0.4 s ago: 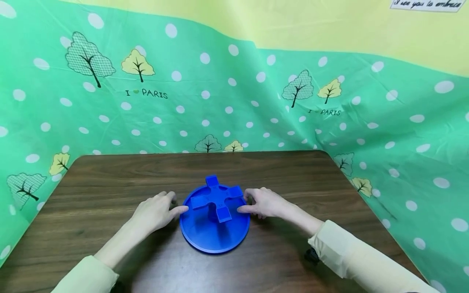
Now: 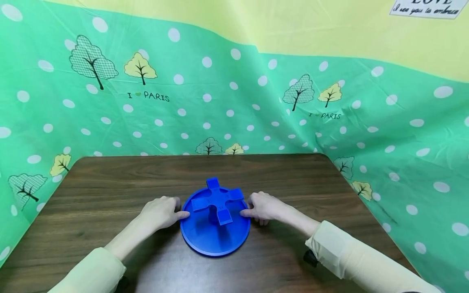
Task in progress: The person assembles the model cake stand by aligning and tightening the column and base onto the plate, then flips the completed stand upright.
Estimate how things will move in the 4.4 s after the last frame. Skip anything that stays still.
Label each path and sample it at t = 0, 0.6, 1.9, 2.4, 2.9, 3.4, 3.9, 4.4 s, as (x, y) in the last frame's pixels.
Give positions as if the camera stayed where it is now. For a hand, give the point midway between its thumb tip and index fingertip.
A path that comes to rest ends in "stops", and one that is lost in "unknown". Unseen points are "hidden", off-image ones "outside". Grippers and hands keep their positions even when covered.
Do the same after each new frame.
blue model cake stand: (215, 218) (216, 218) (220, 182) (221, 172) (223, 172) (223, 179) (224, 183) (225, 185)
left hand: (189, 217) (186, 216) (189, 177) (192, 164) (195, 166) (193, 176) (196, 182) (195, 185)
right hand: (254, 217) (258, 215) (263, 178) (262, 168) (264, 167) (264, 170) (263, 175) (263, 178)

